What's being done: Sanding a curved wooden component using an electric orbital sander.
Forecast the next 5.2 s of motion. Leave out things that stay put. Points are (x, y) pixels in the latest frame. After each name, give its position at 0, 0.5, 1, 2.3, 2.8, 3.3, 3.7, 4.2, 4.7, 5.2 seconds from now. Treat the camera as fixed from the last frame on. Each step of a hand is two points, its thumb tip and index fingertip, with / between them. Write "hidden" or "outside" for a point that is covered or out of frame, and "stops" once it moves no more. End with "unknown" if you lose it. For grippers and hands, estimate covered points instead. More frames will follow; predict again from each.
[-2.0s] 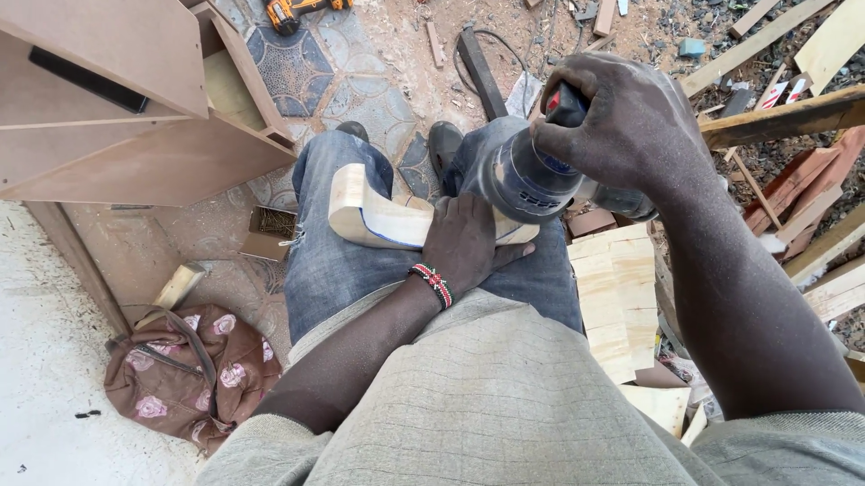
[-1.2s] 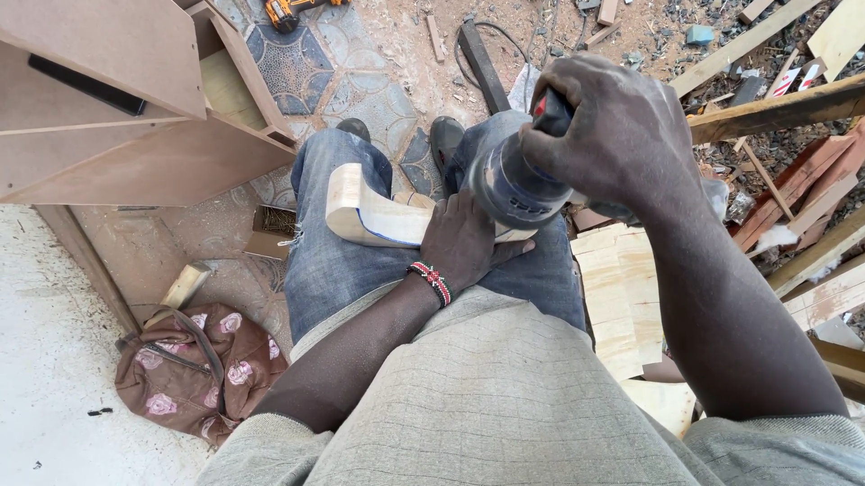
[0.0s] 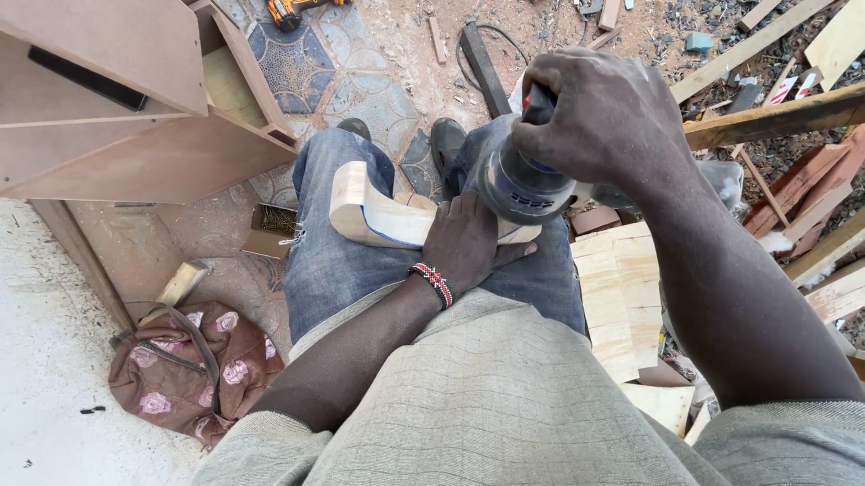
blue orbital sander: (531, 173) (534, 150) (543, 115) (575, 168) (577, 170) (581, 167) (580, 185) (563, 148) (564, 154) (574, 111)
left hand: (536, 248)/(493, 198) (536, 250)/(489, 213) stops
right hand: (528, 126)/(533, 84) (527, 97)/(535, 50) (544, 70)/(562, 34) (595, 138)/(611, 125) (599, 139)/(616, 134) (607, 133)/(619, 132) (607, 157)/(619, 145) (585, 106)/(601, 98) (595, 116)/(601, 110) (611, 78)/(627, 71)

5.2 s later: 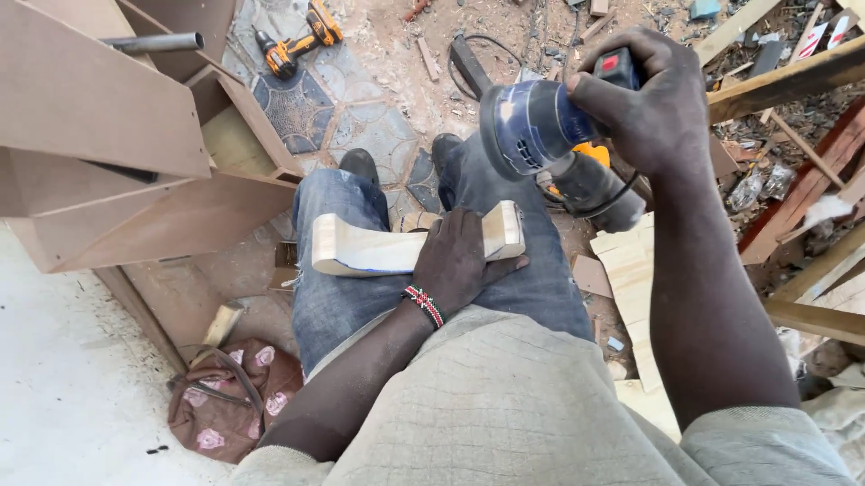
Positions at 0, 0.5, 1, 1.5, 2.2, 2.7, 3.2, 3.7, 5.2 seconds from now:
curved wooden piece: (407, 252) (395, 253) (389, 257) (386, 258) (385, 256) (387, 253) (397, 245) (401, 242) (425, 285)
blue orbital sander: (543, 121) (535, 155) (522, 183) (521, 172) (519, 162) (513, 179) (525, 138) (536, 167) (489, 117)
left hand: (526, 263)/(480, 226) (515, 261)/(474, 213) (510, 261)/(472, 210) (507, 261)/(466, 213) (506, 260)/(467, 222) (508, 258)/(474, 206) (508, 254)/(471, 222) (472, 225)/(468, 213) (474, 168)/(462, 121)
right hand: (573, 85)/(588, 75) (558, 125)/(576, 119) (544, 154)/(557, 143) (543, 146)/(556, 136) (539, 128)/(552, 118) (536, 146)/(545, 142) (545, 101)/(565, 85) (557, 125)/(564, 119) (486, 126)/(476, 90)

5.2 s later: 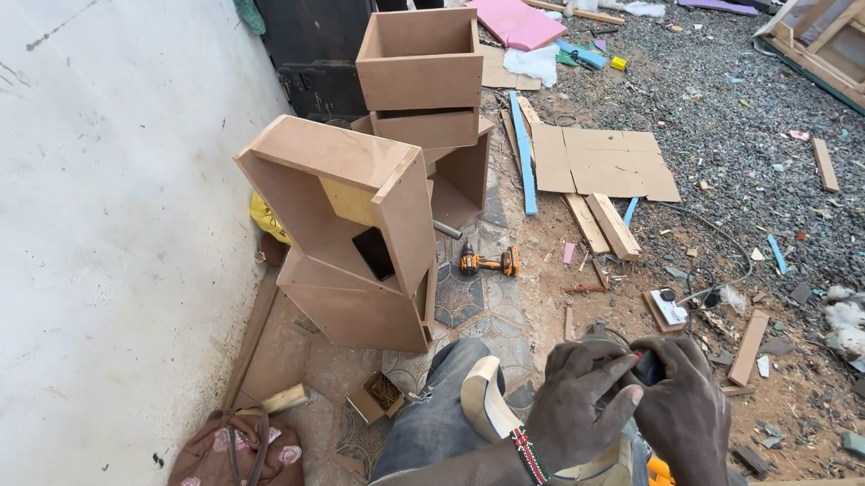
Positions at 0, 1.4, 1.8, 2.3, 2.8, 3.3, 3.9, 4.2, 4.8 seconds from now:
curved wooden piece: (500, 425) (500, 425) (500, 425) (500, 425) (500, 425) (500, 425) (500, 425) (500, 425) (526, 433)
blue orbital sander: (646, 371) (612, 369) (604, 371) (611, 380) (611, 377) (603, 377) (600, 379) (630, 379) (756, 407)
left hand: (635, 391)/(631, 361) (624, 403)/(605, 334) (612, 390)/(614, 336) (609, 399)/(625, 349) (606, 398)/(626, 351) (604, 402)/(617, 348) (600, 401)/(613, 347) (623, 396)/(631, 340) outside/(610, 432)
right hand: (633, 379)/(635, 352) (585, 364)/(621, 337) (577, 376)/(610, 340) (587, 390)/(600, 339) (585, 392)/(595, 345) (577, 394)/(588, 351) (575, 391)/(587, 349) (606, 379)/(617, 340) (789, 418)/(832, 401)

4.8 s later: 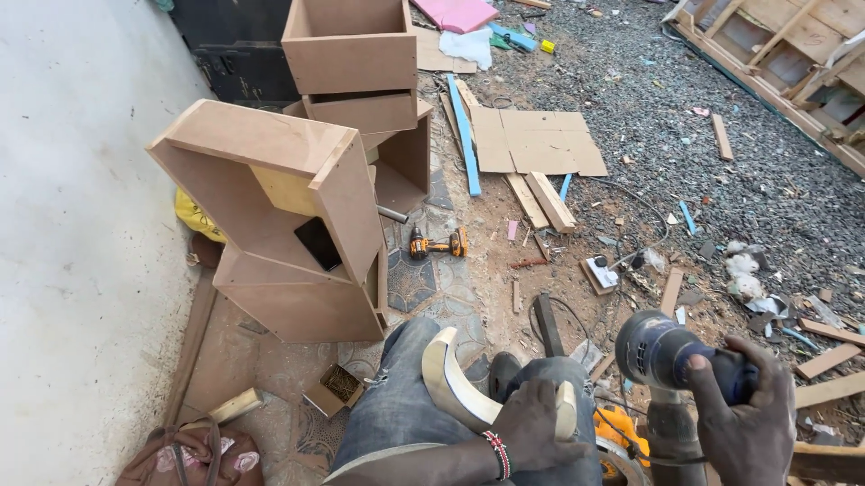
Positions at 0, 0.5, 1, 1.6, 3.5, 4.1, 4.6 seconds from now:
curved wooden piece: (476, 409) (476, 404) (519, 391) (473, 394) (473, 384) (464, 355) (445, 344)
blue orbital sander: (673, 358) (695, 408) (692, 409) (690, 431) hidden (539, 304) (531, 295)
left hand: (586, 446)/(553, 397) (569, 436)/(551, 396) (541, 380)/(539, 369) (517, 371)/(499, 381) (483, 340)/(467, 316) (474, 346)/(463, 317) (454, 333)/(428, 307)
right hand: (699, 364)/(732, 345) (727, 409)/(752, 399) (724, 412)/(750, 403) (720, 431)/(751, 414) unknown

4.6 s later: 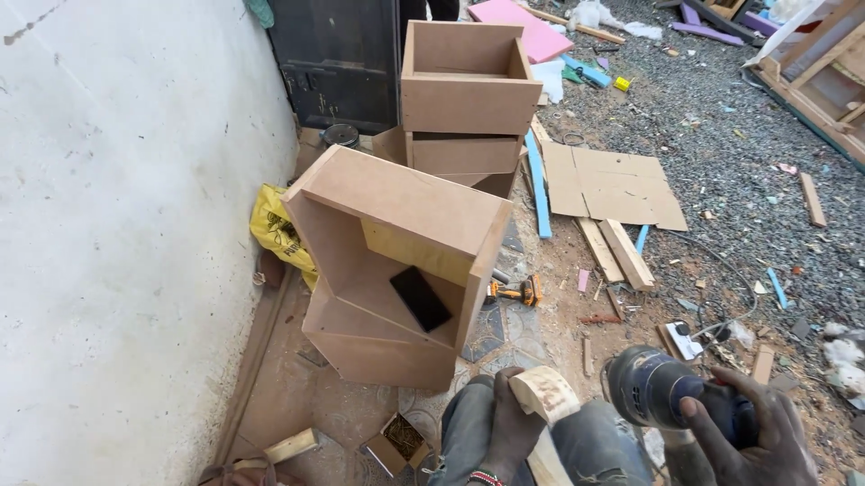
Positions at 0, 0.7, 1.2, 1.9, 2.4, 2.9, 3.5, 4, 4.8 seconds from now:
curved wooden piece: (545, 421) (580, 422) (583, 434) (587, 430) (625, 422) (649, 423) (641, 422) (622, 440) (623, 466)
blue orbital sander: (665, 393) (728, 480) (639, 436) (636, 437) (666, 470) (649, 476) (602, 426) (621, 429) (651, 434)
left hand: (550, 406)/(522, 372) (573, 403)/(576, 369) (563, 418)/(592, 374) (574, 419)/(587, 371) (600, 417)/(615, 367) (639, 369)/(622, 367) (646, 366)/(591, 364) (627, 393)/(595, 431) (576, 398)/(606, 392)
right hand: (688, 409)/(719, 380) outside/(780, 457) (649, 425)/(659, 391) (636, 417)/(652, 385) (636, 405)/(646, 376) (641, 388)/(632, 378) (623, 383)/(622, 374) (609, 416)/(609, 377) (651, 428)/(677, 398)

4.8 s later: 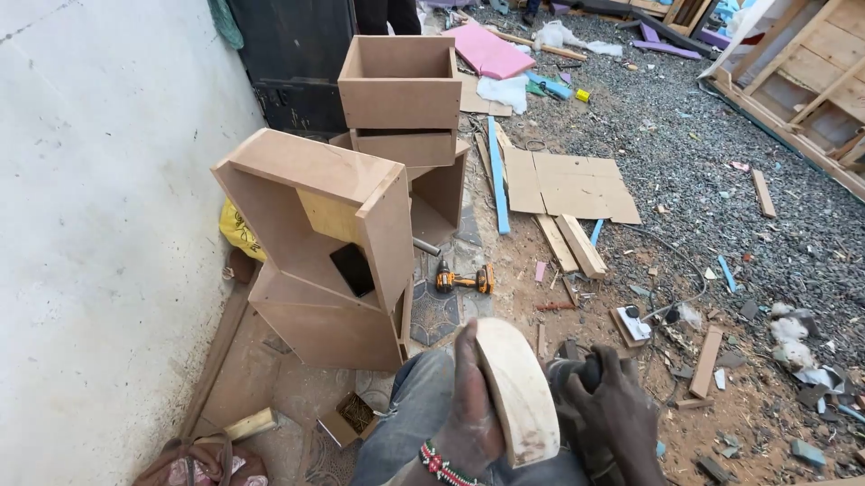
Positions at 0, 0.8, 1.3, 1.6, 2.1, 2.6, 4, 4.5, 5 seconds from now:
curved wooden piece: (514, 389) (499, 390) (489, 380) (486, 371) (480, 368) (481, 361) (490, 362) stops
blue orbital sander: (573, 383) (587, 389) (586, 386) (599, 385) (596, 389) (530, 381) hidden (591, 445) (582, 445)
left hand: (467, 328)/(507, 332) (474, 335)/(498, 346) (469, 328)/(494, 334) (462, 325)/(491, 331) (446, 327)/(472, 328) (448, 332)/(484, 330) (461, 334)/(496, 337) (475, 324)/(504, 330) (462, 326)/(496, 335)
right hand: (571, 376)/(597, 349) (593, 376)/(614, 347) (584, 368)/(606, 348) (601, 373)/(629, 349) (612, 411)/(644, 368) (535, 401)/(565, 364) unknown

